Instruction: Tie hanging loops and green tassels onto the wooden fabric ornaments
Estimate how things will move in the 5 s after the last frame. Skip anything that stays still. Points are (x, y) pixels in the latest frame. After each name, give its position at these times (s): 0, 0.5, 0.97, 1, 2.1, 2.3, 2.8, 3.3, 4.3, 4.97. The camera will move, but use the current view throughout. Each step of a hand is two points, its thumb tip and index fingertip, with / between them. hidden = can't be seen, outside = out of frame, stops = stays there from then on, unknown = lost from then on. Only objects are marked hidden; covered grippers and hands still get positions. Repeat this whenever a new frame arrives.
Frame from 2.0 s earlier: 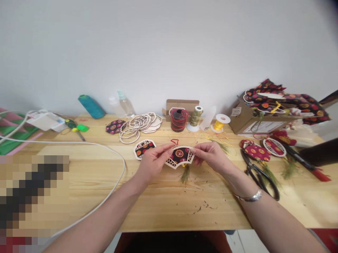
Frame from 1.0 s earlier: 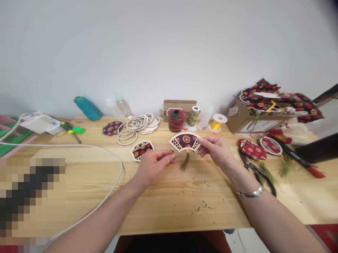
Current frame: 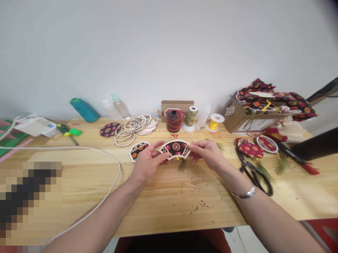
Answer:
fan-shaped wooden fabric ornament with green tassel: (175, 149) (175, 149) (176, 150) (176, 150) (178, 149) (178, 149) (186, 154) (222, 153) (288, 170) (285, 170)
left hand: (171, 152)/(165, 141) (170, 152)/(164, 141) (170, 153)/(165, 142) (170, 153)/(165, 142) (167, 148)/(167, 147) (167, 149)/(167, 147) (173, 158)/(175, 154) (174, 158)/(177, 153) stops
right hand: (188, 145)/(186, 151) (190, 142)/(187, 154) (188, 147)/(185, 149) (188, 147)/(185, 149) (189, 146)/(188, 147) (189, 145)/(189, 147) (196, 147)/(200, 149) (237, 146)/(238, 148) (296, 168)/(297, 169) (290, 165)/(301, 173)

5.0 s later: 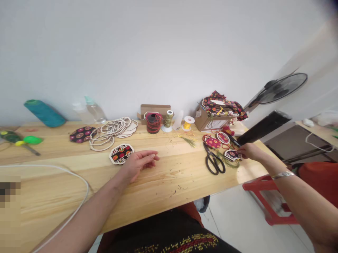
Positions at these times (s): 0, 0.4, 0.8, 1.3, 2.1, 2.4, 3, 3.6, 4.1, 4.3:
octagonal wooden lattice fabric ornament: (121, 154) (121, 154) (121, 154) (121, 154) (177, 163) (198, 157) (185, 162) (179, 164) (166, 170) (161, 167)
left hand: (156, 155)/(158, 153) (150, 149)/(158, 151) (142, 145)/(158, 150) (156, 188)/(160, 194) (135, 156)/(150, 171) (110, 141)/(130, 151) (122, 145)/(136, 159) (125, 146)/(138, 160) (132, 145)/(148, 152) (133, 147)/(150, 148)

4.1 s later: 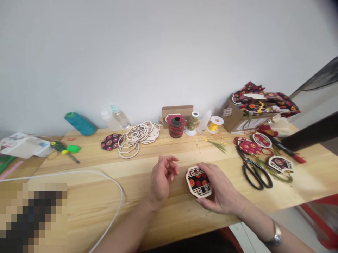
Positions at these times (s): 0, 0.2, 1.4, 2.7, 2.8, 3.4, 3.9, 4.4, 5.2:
octagonal wooden lattice fabric ornament: (199, 182) (196, 181) (188, 170) (184, 166) stops
thin gold-green thread: hidden hidden hidden (204, 132) (208, 128) (218, 64) (289, 47) (202, 176) (260, 197)
left hand: (161, 155)/(177, 161) (162, 157)/(179, 156) (184, 168)/(180, 153) (185, 168)/(181, 153) (185, 168)/(181, 153) (184, 168)/(182, 154) (183, 167)/(180, 154) (181, 165)/(182, 155) (193, 167)/(192, 159)
right hand: (200, 197)/(198, 165) (197, 200)/(197, 164) (198, 163)/(196, 166) (206, 134)/(206, 139) (209, 129)/(208, 133) (234, 32)/(236, 41) unknown

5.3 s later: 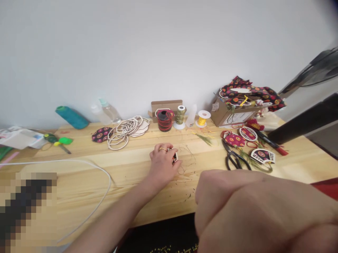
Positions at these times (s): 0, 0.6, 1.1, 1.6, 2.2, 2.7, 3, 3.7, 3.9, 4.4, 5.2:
thin gold-green thread: (183, 163) (188, 162) (191, 162) (185, 143) (178, 151) (175, 138) (175, 139) (169, 133) (170, 134) (175, 140) (179, 139)
left hand: (178, 159)/(178, 151) (179, 153)/(179, 153) (179, 151)/(180, 154) (176, 147)/(178, 151) (170, 145)/(171, 147) (168, 140)/(171, 134) (171, 144)/(173, 144) (157, 137)/(158, 138) (164, 140)/(167, 142) (160, 168)/(162, 170) (168, 155)/(171, 161)

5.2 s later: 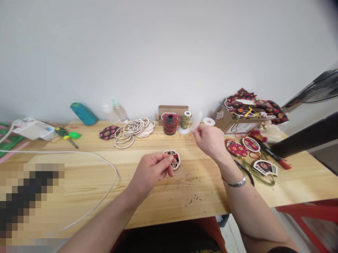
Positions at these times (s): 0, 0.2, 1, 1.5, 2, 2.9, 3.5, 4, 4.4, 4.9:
thin gold-green thread: (184, 143) (179, 139) (174, 146) (172, 148) (176, 144) (180, 141) (193, 132) (197, 131) (202, 128) (177, 139)
left hand: (174, 157)/(176, 164) (177, 144)/(175, 154) (174, 145)/(177, 154) (173, 147)/(174, 153) (175, 149)/(176, 154) (175, 150)/(174, 155) (172, 146)/(169, 154) (169, 144)/(165, 155) (163, 141)/(161, 149) (168, 141)/(167, 150)
right hand: (194, 132)/(197, 137) (184, 130)/(191, 144) (176, 144)/(177, 149) (175, 147)/(174, 148) (180, 139)/(176, 143) (186, 134)/(185, 137) (217, 115)/(215, 115) (229, 114)/(228, 115) (244, 112)/(242, 113) (188, 134)/(196, 148)

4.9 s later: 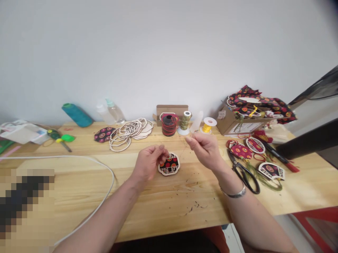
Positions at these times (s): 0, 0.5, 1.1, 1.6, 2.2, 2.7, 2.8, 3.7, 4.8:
thin gold-green thread: (175, 143) (169, 147) (177, 146) (184, 140) (170, 151) (186, 138) (189, 136) (180, 151) (170, 142)
left hand: (166, 145)/(165, 154) (162, 143)/(160, 156) (172, 153)/(174, 157) (170, 150)/(172, 154) (171, 151)/(172, 155) (171, 151)/(170, 159) (170, 150)/(169, 158) (175, 155)/(176, 156) (171, 152)/(172, 155)
right hand: (188, 138)/(197, 152) (177, 148)/(180, 154) (182, 138)/(181, 145) (199, 127)/(200, 139) (171, 153)/(170, 154) (204, 125)/(203, 128) (211, 122)/(209, 126) (186, 150)/(189, 154) (170, 132)/(171, 135)

